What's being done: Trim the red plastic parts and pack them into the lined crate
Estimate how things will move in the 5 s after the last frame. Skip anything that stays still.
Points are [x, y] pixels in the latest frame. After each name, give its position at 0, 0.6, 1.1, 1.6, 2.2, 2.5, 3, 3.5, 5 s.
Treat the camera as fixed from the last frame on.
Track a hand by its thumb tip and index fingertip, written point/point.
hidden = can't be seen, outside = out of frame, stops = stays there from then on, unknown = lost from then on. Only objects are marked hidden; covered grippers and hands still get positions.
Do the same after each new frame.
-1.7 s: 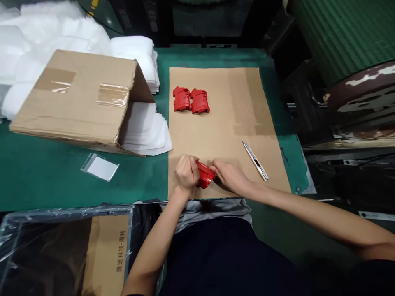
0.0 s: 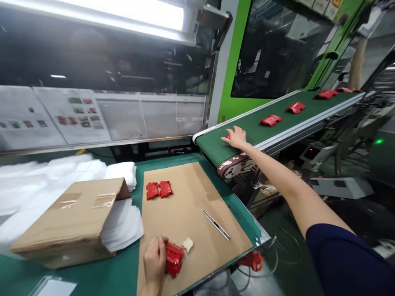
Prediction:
red plastic shell half: [228, 137] [209, 155] [186, 195] stops
right hand: [225, 137]/[229, 132] [211, 145]/[216, 154] [193, 192]/[195, 197] [188, 255]/[185, 246] [183, 243]/[185, 249] [183, 243]/[185, 249] [183, 243]/[184, 250] [184, 245]/[185, 251] [185, 248]/[186, 255]

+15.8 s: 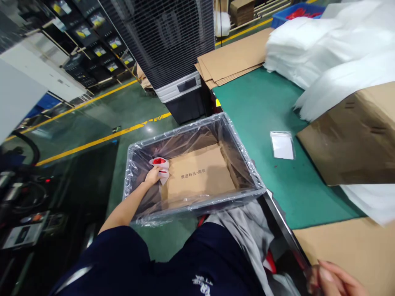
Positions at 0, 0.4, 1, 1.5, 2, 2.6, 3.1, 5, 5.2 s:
red plastic housing: [159, 163] hidden hidden hidden [173, 169] stops
red plastic shell half: outside outside outside outside [392, 290] outside hidden hidden hidden
white foam pouch: [162, 170] hidden hidden hidden [176, 175] stops

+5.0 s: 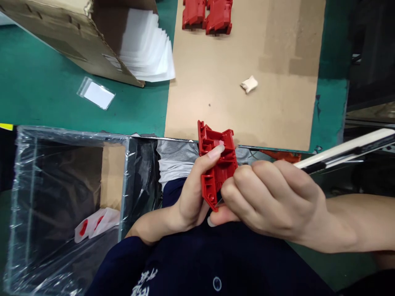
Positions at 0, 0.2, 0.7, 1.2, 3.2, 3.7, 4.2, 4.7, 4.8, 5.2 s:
red plastic shell half: [216, 163] [211, 161] [193, 152] [193, 147] hidden [211, 113] [209, 116] stops
red plastic shell half: hidden hidden hidden hidden hidden hidden hidden [189, 168] [205, 184] [205, 195]
utility knife: [327, 159] [326, 159] [301, 161] [304, 162] [369, 169] [358, 164] [344, 159] [328, 153] [321, 158] [301, 174]
left hand: [217, 146]/[227, 143] [216, 147]/[225, 133] [200, 139]/[209, 124] [201, 137]/[208, 122] unknown
right hand: [214, 192]/[233, 188] [217, 192]/[234, 187] [214, 199]/[231, 187] [211, 191]/[228, 183] [335, 150]/[335, 159] unknown

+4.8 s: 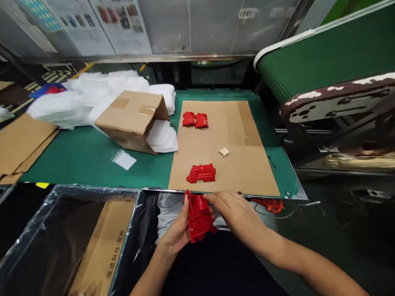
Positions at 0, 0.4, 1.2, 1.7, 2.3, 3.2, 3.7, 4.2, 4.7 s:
red plastic shell half: [202, 173] [202, 173] [202, 173] [202, 173] [202, 173] [198, 194] [199, 199] [205, 200] [201, 197]
red plastic shell half: [199, 217] [201, 230] [199, 224] [201, 227] [184, 208] [195, 205] [193, 211] [197, 191] [192, 189]
utility knife: [245, 190] [242, 200] [237, 192] [206, 183] [249, 164] [244, 158] stops
left hand: [189, 194]/[208, 203] [192, 200]/[219, 221] [192, 198]/[217, 219] [192, 199]/[212, 212] [174, 187]/[197, 192] [172, 183]/[198, 182] [187, 181]/[202, 180] [209, 206]/[197, 177] [206, 202]/[194, 180]
right hand: [221, 201]/[204, 196] [208, 204]/[205, 196] [205, 200]/[203, 193] [205, 191]/[201, 188] [230, 156]/[231, 154] [211, 201]/[210, 219] [215, 209]/[211, 224] [204, 215]/[206, 193] [201, 214]/[208, 187]

